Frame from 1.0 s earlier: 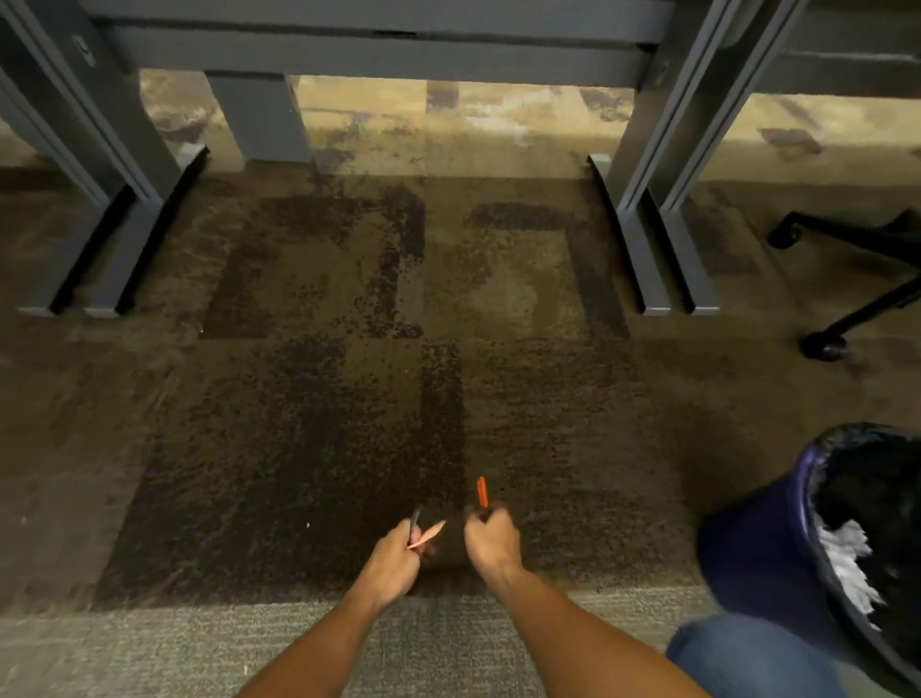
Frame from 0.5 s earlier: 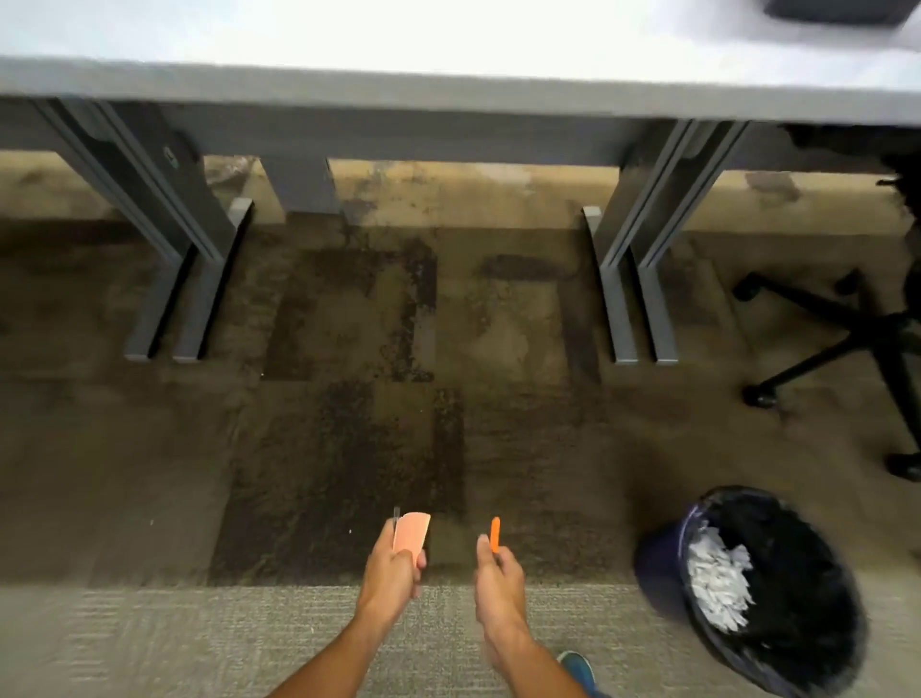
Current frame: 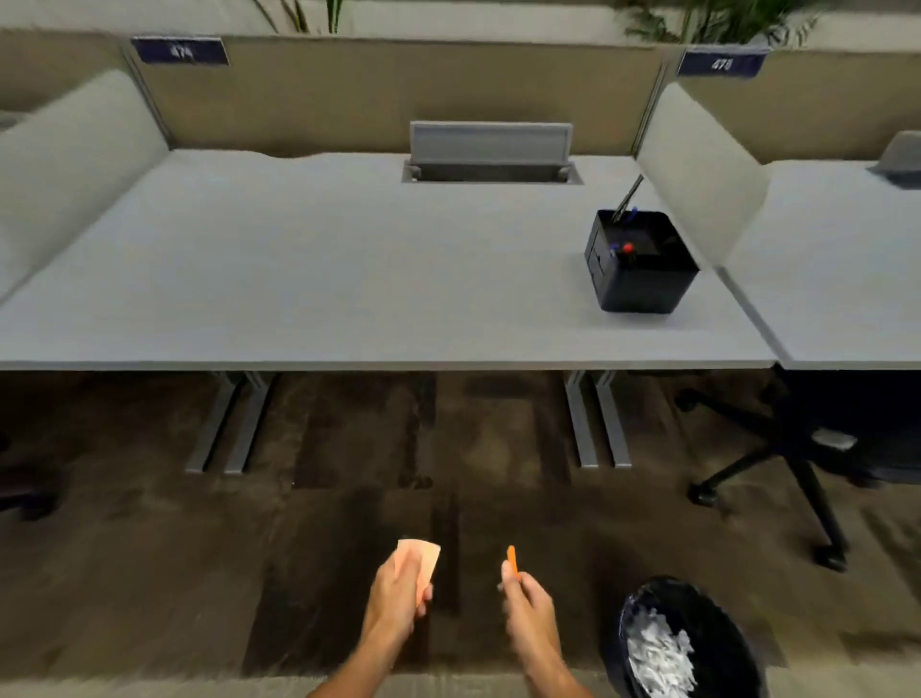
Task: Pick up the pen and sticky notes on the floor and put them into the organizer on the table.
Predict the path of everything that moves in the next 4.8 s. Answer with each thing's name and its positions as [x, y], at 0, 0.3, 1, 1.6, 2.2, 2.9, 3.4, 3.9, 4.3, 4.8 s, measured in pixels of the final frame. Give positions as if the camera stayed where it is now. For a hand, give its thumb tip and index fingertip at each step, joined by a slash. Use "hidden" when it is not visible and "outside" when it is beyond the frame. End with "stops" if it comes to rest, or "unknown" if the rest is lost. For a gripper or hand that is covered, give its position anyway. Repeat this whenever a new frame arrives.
orange sticky note pad: [420, 561] [497, 516] [550, 406] [564, 258] [640, 190] [618, 154] [607, 159] [620, 153] [611, 152] [606, 161]
orange-capped pen: [512, 561] [577, 493] [599, 389] [617, 252] [679, 161] [678, 144] [652, 194] stops
slim grey-black pen: hidden hidden hidden [553, 275] [625, 202] [618, 173] [612, 177] [630, 172] [653, 160] [672, 181]
left hand: [416, 552]/[426, 567] [498, 508]/[509, 524] [552, 381]/[564, 396] [573, 246]/[582, 256] [641, 188]/[643, 188] [621, 156]/[626, 153] [611, 164]/[616, 158] [626, 158]/[631, 154] [618, 155]/[620, 145] [609, 159]/[610, 156]
right hand: [503, 565]/[498, 601] [572, 501]/[561, 539] [597, 391]/[577, 414] [615, 251]/[589, 268] [672, 159]/[657, 169] [668, 148]/[652, 153] [639, 193]/[635, 181] [648, 164]/[649, 169] [670, 170]/[668, 163] [690, 171]/[686, 171]

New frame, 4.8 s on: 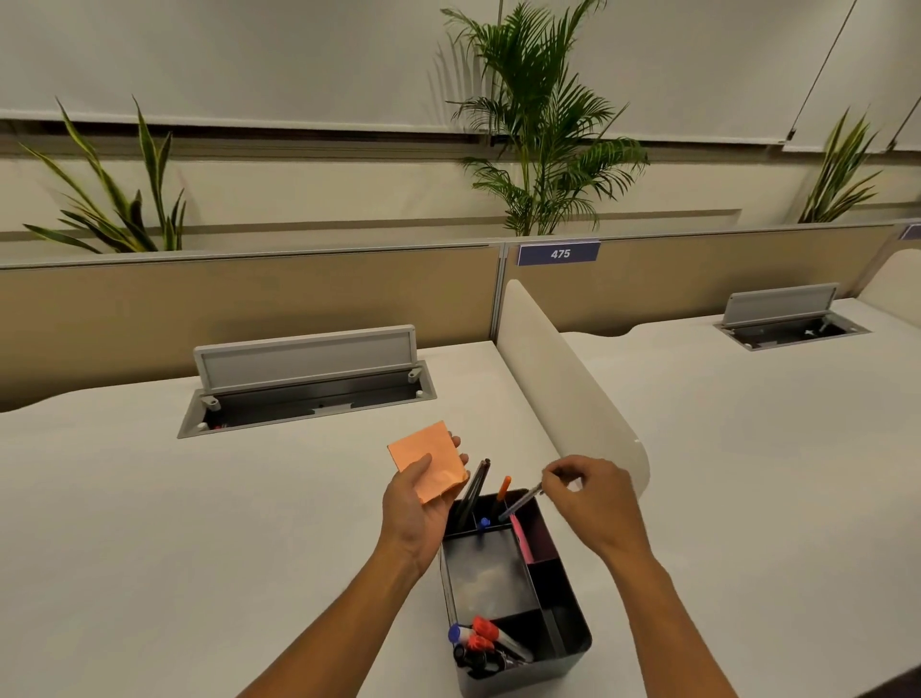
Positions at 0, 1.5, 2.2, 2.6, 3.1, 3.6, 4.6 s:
orange sticky note pad: [429, 461] [546, 511] [524, 540] stops
slim grey-black pen: [522, 501] [473, 486] [442, 504] [434, 493] stops
black pen: [475, 489] [475, 489] [445, 502] [439, 492] stops
blue-capped pen: [485, 522] [485, 522] [485, 522] [485, 522] [500, 521] [507, 520] [507, 520]
left hand: [432, 459]/[436, 443] [489, 495]/[473, 440] [447, 478]/[450, 466] [462, 500]/[433, 456] [490, 510]/[490, 505] [456, 561]/[463, 553] [488, 677]/[481, 604]
right hand: [544, 477]/[539, 480] [562, 500]/[559, 503] [532, 500]/[526, 493] [523, 517]/[514, 478] [515, 508]/[512, 468] [535, 504]/[524, 474] [506, 637]/[480, 595]

